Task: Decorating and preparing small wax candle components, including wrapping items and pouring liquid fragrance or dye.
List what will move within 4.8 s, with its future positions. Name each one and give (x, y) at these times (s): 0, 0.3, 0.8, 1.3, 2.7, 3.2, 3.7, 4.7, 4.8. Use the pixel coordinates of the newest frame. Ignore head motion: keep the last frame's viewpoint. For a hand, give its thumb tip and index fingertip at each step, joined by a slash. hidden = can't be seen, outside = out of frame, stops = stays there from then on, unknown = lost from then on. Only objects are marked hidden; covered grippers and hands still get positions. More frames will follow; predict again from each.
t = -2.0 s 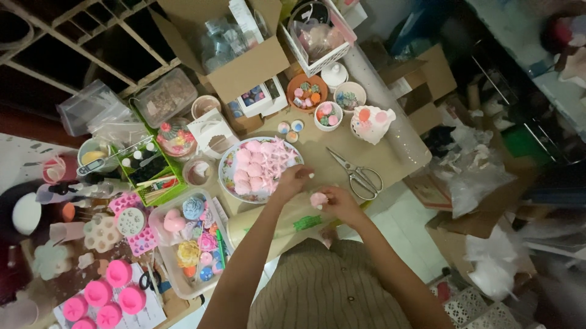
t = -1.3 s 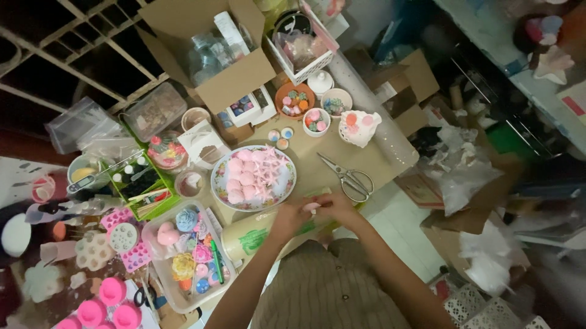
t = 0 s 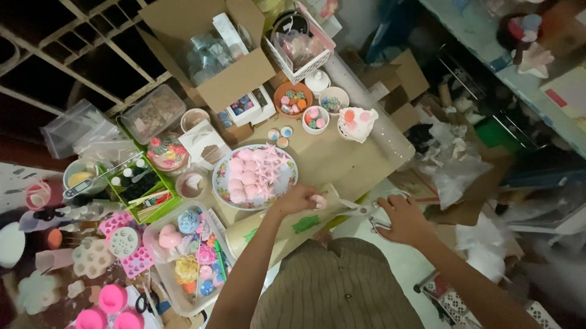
metal scissors: (368, 211) (359, 216) (347, 224) (328, 222) (342, 177) (316, 207) stops
pink wax shell: (318, 200) (317, 201) (317, 200) (316, 197) (289, 200) (283, 197) (298, 204) (294, 241) (293, 240)
left hand: (316, 207)/(320, 198) (315, 208)/(321, 198) (314, 203)/(318, 197) (314, 200)/(314, 193) (282, 205)/(284, 199) (275, 204)/(278, 192) (291, 211)/(295, 201) (294, 245)/(300, 235) (294, 245)/(300, 235)
right hand: (377, 230)/(378, 200) (365, 227)/(365, 206) (354, 237)/(356, 219) (331, 238)/(337, 220) (345, 180)/(344, 175) (309, 204)/(309, 198) (310, 207)/(312, 201) (316, 241)/(308, 222) (309, 241)/(315, 231)

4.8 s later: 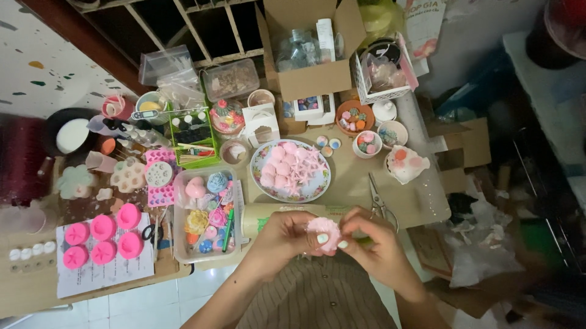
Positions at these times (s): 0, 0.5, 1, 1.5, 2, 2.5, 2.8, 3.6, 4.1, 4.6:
pink wax shell: (323, 234) (326, 237) (328, 229) (334, 249) (330, 250) (335, 254) (339, 255) (338, 227) (341, 217) (343, 237)
left hand: (323, 238)/(330, 233) (325, 243)/(332, 236) (326, 237)/(324, 218) (329, 259)/(344, 231) (332, 258)/(343, 232) (332, 263)/(343, 228) (334, 265)/(353, 238) (331, 239)/(333, 225) (337, 227)/(343, 214) (338, 251)/(346, 233)
right hand: (337, 242)/(345, 236) (357, 218)/(360, 220) (333, 223)/(331, 216) (329, 242)/(307, 241) (361, 236)/(351, 230) (356, 256)/(352, 247) (353, 242)/(350, 234) (347, 238)/(349, 225) (345, 232)/(361, 204) (364, 217)/(364, 209)

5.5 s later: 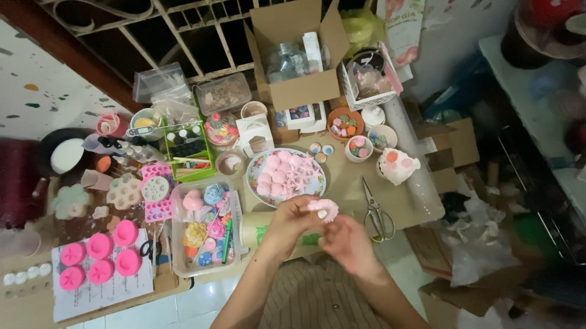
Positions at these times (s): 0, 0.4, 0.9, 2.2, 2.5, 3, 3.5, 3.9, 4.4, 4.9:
pink wax shell: (324, 210) (315, 214) (297, 197) (262, 162) stops
pink wax shell: (273, 162) (273, 162) (273, 162) (273, 162) (273, 162) (273, 162) (273, 162) (273, 162) (273, 162) (264, 151)
roll of plastic wrap: (297, 229) (297, 229) (297, 229) (297, 229) (297, 229) (299, 225) (302, 229) (302, 231) (297, 227) (286, 212)
left hand: (324, 215)/(328, 201) (314, 217)/(313, 207) (293, 195)/(292, 189) (257, 160)/(258, 151) (255, 162)/(254, 150) (233, 213)/(231, 207) (280, 219)/(282, 215) (279, 212)/(281, 210) (277, 213)/(278, 209) (274, 219)/(275, 216)
right hand: (340, 216)/(332, 218) (327, 221)/(325, 212) (355, 238)/(353, 229) (395, 271)/(399, 267) (386, 265)/(390, 260) (354, 223)/(357, 217) (351, 223)/(359, 215) (305, 226)/(306, 213) (302, 225)/(300, 218) (266, 160)/(267, 147)

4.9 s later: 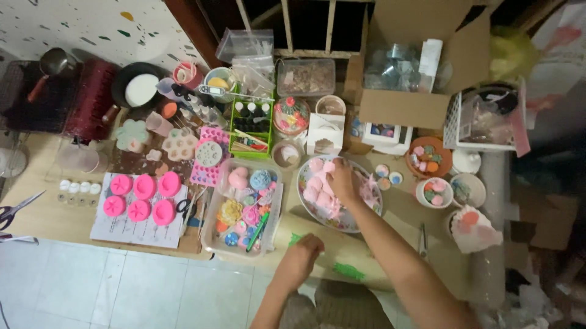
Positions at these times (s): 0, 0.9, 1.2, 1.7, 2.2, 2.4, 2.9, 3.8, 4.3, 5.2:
pink wax shell: (330, 166) (328, 184) (329, 227) (326, 244) (326, 252) (326, 252) (328, 254) (326, 259) (326, 255) (329, 259)
left hand: (317, 255)/(319, 252) (317, 246)/(318, 245) (319, 239)/(322, 236) (320, 250)/(323, 245) (320, 243)/(323, 239) (321, 232)/(324, 228) (326, 244)/(326, 236) (326, 271)/(327, 258) (326, 264)/(327, 253) (329, 272)/(334, 261)
right hand: (328, 175)/(334, 162) (327, 188)/(329, 181) (328, 235)/(326, 227) (334, 250)/(327, 244) (331, 268)/(323, 250) (327, 267)/(327, 240) (330, 264)/(325, 248) (332, 266)/(331, 257) (344, 261)/(343, 256) (337, 255)/(335, 250)

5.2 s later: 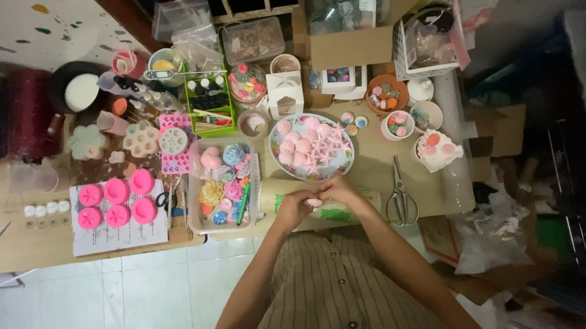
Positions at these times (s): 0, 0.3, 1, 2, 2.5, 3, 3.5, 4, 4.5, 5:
metal scissors: (400, 193) (400, 193) (411, 212) (356, 213) (342, 221) (335, 222) (356, 215) (411, 197) (412, 189) outside
pink wax shell: (314, 202) (312, 202) (314, 201) (312, 201) (311, 200) (310, 194) (310, 165) (341, 160) (359, 162) (355, 165)
left hand: (314, 209)/(317, 198) (312, 207)/(316, 198) (315, 207)/(321, 202) (310, 206)/(317, 203) (306, 203)/(315, 201) (304, 200)/(312, 191) (306, 164)/(309, 159) (329, 162)/(331, 156) (345, 165)/(348, 157) (347, 167)/(349, 156)
right hand: (320, 196)/(317, 192) (334, 182)/(332, 178) (406, 235)/(416, 223) (374, 225)/(372, 207) (349, 235)/(356, 215) (338, 236)/(351, 217) (349, 220)/(359, 210) (398, 207)/(413, 213) (404, 202)/(415, 195) (378, 183)/(371, 169)

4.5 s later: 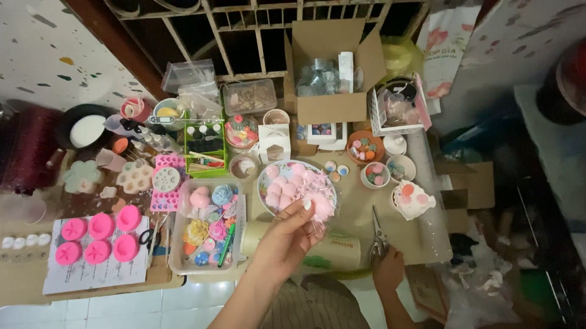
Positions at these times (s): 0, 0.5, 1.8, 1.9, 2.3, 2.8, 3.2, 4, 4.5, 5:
metal scissors: (379, 238) (363, 291) stops
pink wax shell: (320, 207) (315, 209) (330, 272) (328, 269) (322, 263) (322, 260) (325, 272) (334, 247) (332, 258) (333, 274)
left hand: (308, 209)/(311, 203) (307, 210)/(310, 201) (322, 269)/(344, 255) (321, 267)/(339, 256) (319, 267)/(320, 251) (324, 275)/(327, 261) (324, 288)/(340, 261) (325, 266)/(335, 221) (332, 273)/(326, 224) (330, 285)/(336, 247)
right hand: (380, 253)/(390, 247) (336, 226)/(331, 213) (332, 255)/(343, 245) (340, 254)/(344, 243) (347, 256)/(344, 259) (335, 245)/(330, 249) (326, 256)/(306, 262) (349, 255)/(346, 245) (334, 271)/(344, 243) (355, 248)/(356, 243)

